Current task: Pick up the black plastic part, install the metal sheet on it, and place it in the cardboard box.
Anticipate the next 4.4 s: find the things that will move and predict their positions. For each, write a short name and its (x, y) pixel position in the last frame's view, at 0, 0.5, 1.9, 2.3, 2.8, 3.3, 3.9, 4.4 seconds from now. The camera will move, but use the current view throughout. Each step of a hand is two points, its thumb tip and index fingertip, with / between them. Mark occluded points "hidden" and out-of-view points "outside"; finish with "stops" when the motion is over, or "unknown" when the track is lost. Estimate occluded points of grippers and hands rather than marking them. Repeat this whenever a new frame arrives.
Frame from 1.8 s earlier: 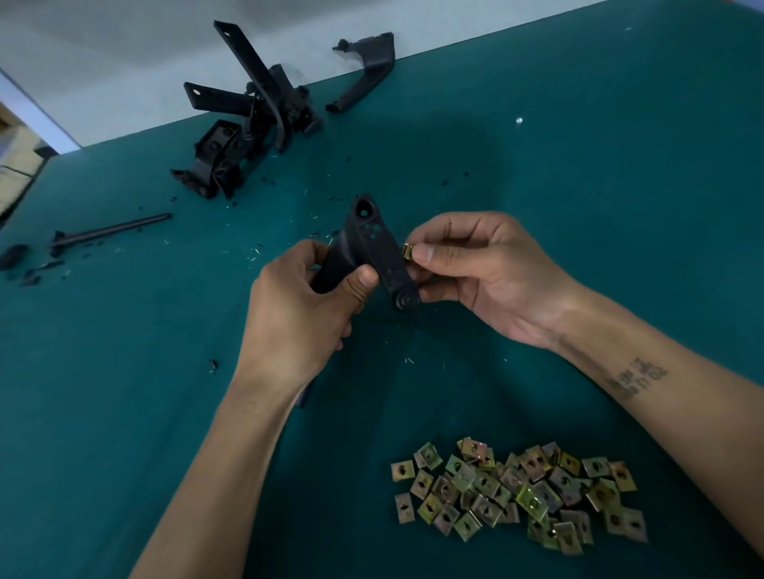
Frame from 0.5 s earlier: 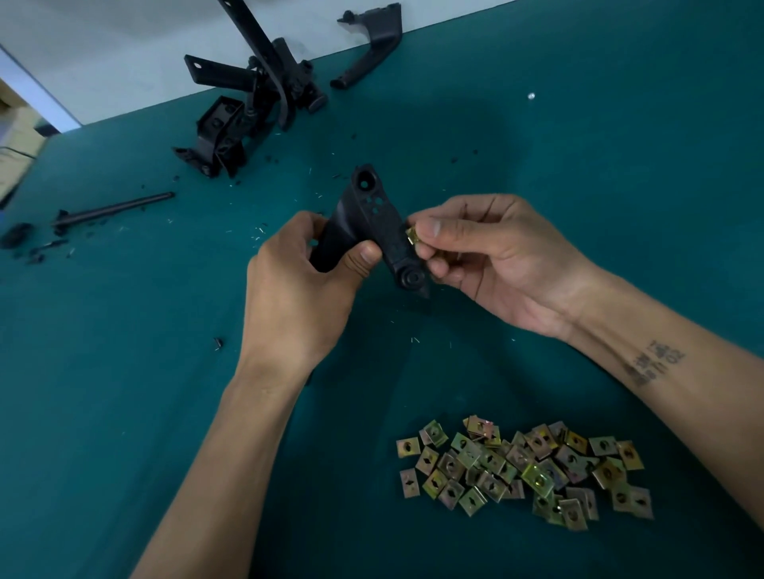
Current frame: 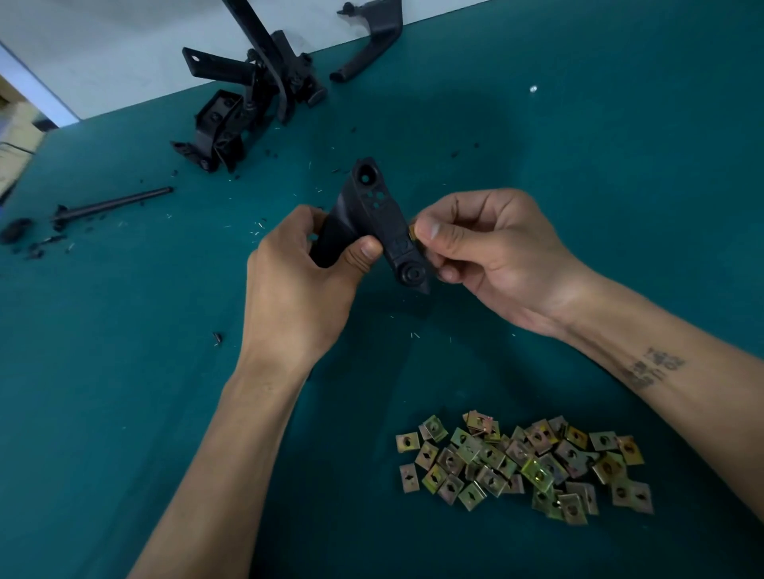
black plastic bracket: (368, 216) (366, 214) (390, 227) (390, 228) (406, 247) (406, 248) (410, 252) (404, 244)
small brass metal clip: (413, 233) (411, 239) (435, 256) (433, 258) (443, 292) (436, 299) (441, 306) (423, 296)
left hand: (378, 229)/(344, 244) (376, 230)/(344, 243) (397, 242)/(356, 251) (398, 241)/(362, 246) (410, 262)/(379, 268) (414, 263)/(376, 272) (423, 272)/(383, 269) (414, 267)/(376, 275)
right hand: (421, 233)/(422, 240) (415, 241)/(423, 249) (434, 250)/(440, 265) (429, 261)/(440, 264) (474, 301)/(464, 292) (464, 312)/(438, 305) (452, 312)/(391, 294) (443, 302)/(405, 318)

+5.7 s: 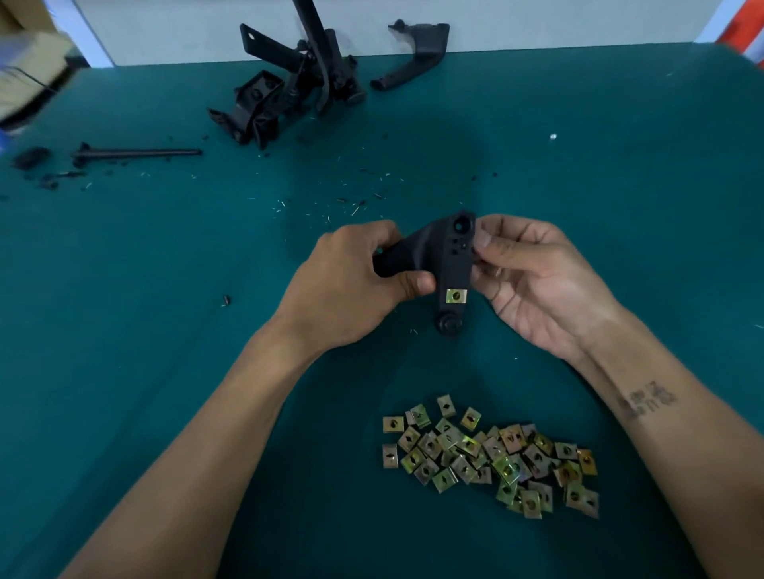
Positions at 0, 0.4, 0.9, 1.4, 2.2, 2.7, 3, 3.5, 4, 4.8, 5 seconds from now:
black plastic bracket: (437, 253) (433, 250) (360, 213) (378, 212) (411, 233) (423, 242) stops
small brass metal clip: (456, 296) (450, 295) (378, 218) (397, 228) (431, 268) (442, 279) stops
small brass metal clip: hidden hidden (420, 233) (423, 245) (463, 210) (453, 221) stops
left hand: (434, 274)/(391, 273) (431, 272)/(398, 270) (372, 224)/(365, 237) (382, 224)/(379, 238) (412, 247)/(398, 252) (418, 259)/(400, 255) (419, 261)/(400, 258) (418, 257)/(393, 256) (417, 255)/(392, 256) (420, 260)/(395, 261) (421, 260)/(394, 263)
right hand: (474, 243)/(460, 237) (457, 249)/(448, 248) (424, 266)/(423, 220) (417, 252)/(422, 245) (469, 216)/(483, 213) (461, 232)/(481, 225) (468, 233)/(481, 225) (460, 233)/(472, 228) (472, 217)/(474, 212) (463, 217)/(452, 230) (465, 219)/(463, 230)

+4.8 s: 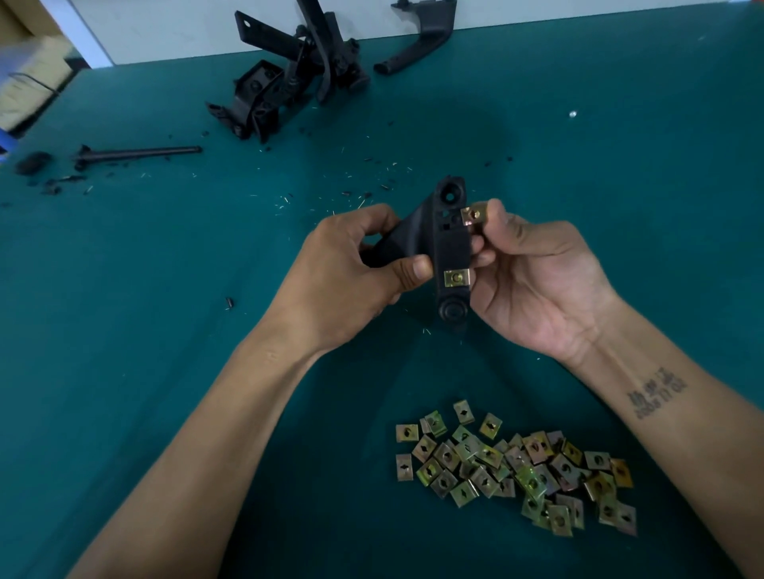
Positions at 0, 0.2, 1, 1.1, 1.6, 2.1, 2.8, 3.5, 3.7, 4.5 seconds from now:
black plastic bracket: (432, 235) (433, 235) (438, 245) (437, 245) (438, 246) (437, 245) (441, 252) (435, 249) (439, 254) (418, 236)
small brass metal clip: (456, 278) (455, 277) (460, 290) (459, 290) (458, 292) (459, 288) (460, 297) (451, 289) (458, 294) (428, 261)
small brass metal clip: (474, 215) (472, 214) (479, 228) (477, 227) (478, 228) (461, 230) (465, 240) (459, 229) (464, 238) (432, 204)
left hand: (431, 256)/(405, 258) (432, 255)/(404, 259) (442, 263)/(414, 265) (444, 264)/(416, 265) (443, 268)/(416, 268) (442, 265)/(414, 267) (445, 270)/(413, 272) (443, 265)/(412, 271) (443, 268)/(411, 273) (423, 243)/(402, 252)
right hand: (478, 207)/(466, 222) (480, 210)/(478, 222) (484, 226)/(444, 217) (491, 228)/(434, 207) (483, 233)/(431, 247) (477, 235)/(436, 251) (473, 245)/(426, 258) (467, 242)/(424, 253) (477, 232)/(436, 251) (444, 270)/(412, 302)

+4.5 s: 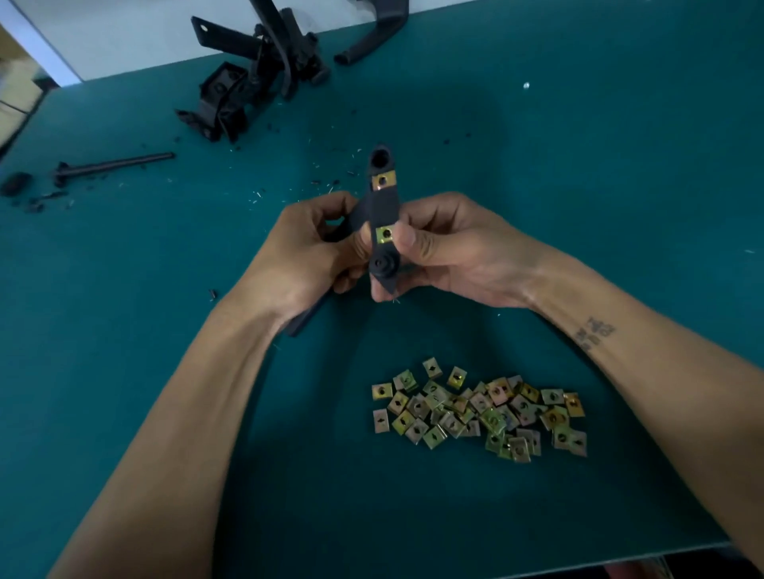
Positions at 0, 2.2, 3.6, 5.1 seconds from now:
black plastic bracket: (388, 17) (388, 17) (436, 230) (369, 209)
left hand: (381, 218)/(368, 230) (352, 189)/(372, 194) (344, 191)/(364, 199) (374, 195)/(349, 231)
right hand: (394, 237)/(375, 273) (539, 99)/(530, 103) (442, 199)/(463, 158) (442, 378)/(429, 361)

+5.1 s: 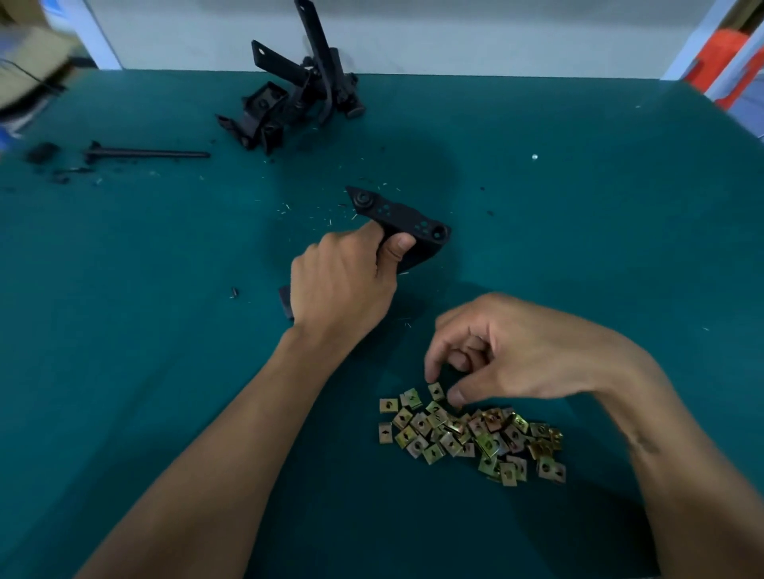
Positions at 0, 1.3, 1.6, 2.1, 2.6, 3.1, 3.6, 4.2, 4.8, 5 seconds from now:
black plastic bracket: (400, 239) (416, 249) (413, 247) (412, 251) (410, 248) (412, 250) (416, 247) (409, 243) (414, 248) (414, 247)
small brass metal clip: (436, 392) (441, 227) (443, 238) (441, 239) (438, 243) (441, 245) (441, 246) (431, 242) (436, 247) (436, 247)
small brass metal clip: (457, 402) (457, 402) (457, 402) (457, 402) (457, 402) (457, 402) (457, 402) (457, 402) (461, 397) (461, 332)
left hand: (407, 228)/(374, 255) (430, 249)/(399, 254) (427, 241)/(379, 272) (417, 243)/(379, 268) (409, 238)/(375, 267) (415, 239)/(379, 266) (402, 238)/(382, 259) (410, 234)/(376, 258) (418, 238)/(384, 256) (416, 239)/(382, 260)
right hand: (445, 400)/(436, 382) (449, 231)/(445, 224) (447, 237)/(453, 227) (442, 239)/(451, 235) (438, 250)/(459, 250) (450, 242)/(466, 252) (455, 227)/(447, 246) (460, 251)/(453, 252) (450, 403)/(454, 400) (460, 335)/(464, 329)

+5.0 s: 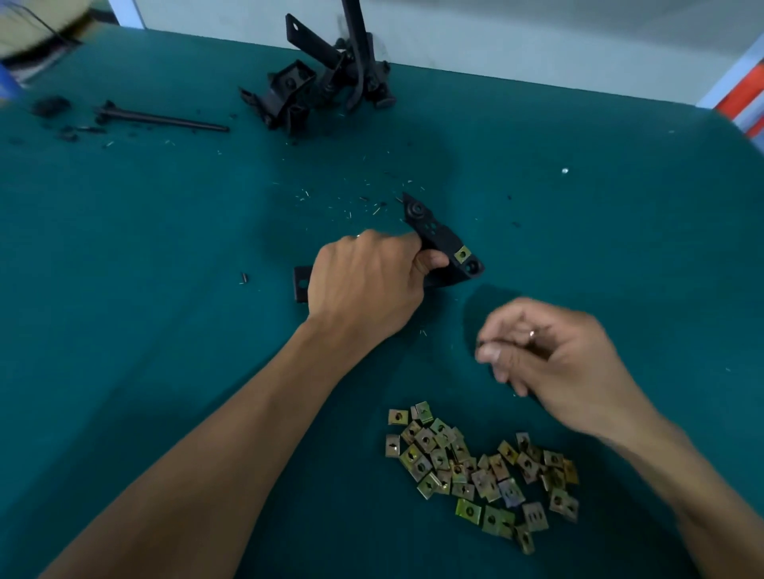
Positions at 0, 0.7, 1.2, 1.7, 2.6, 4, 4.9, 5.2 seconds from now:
black plastic bracket: (438, 252) (448, 257) (452, 258) (451, 257) (446, 260) outside hidden hidden
small brass metal clip: (462, 254) (471, 264) (476, 269) (474, 268) hidden hidden hidden hidden
small brass metal clip: (480, 346) (470, 222) (457, 222) (456, 227) (449, 233) hidden hidden hidden
left hand: (443, 244)/(402, 261) (455, 250)/(410, 271) (454, 253)/(416, 266) (458, 254)/(421, 262) (431, 263)/(410, 277) outside (505, 226)/(532, 251) (364, 190)/(381, 206)
right hand: (481, 351)/(485, 345) (473, 223)/(474, 222) (461, 218)/(470, 211) (459, 224)/(470, 213) (443, 261)/(463, 237) outside (678, 318)/(647, 326) (392, 122)/(381, 121)

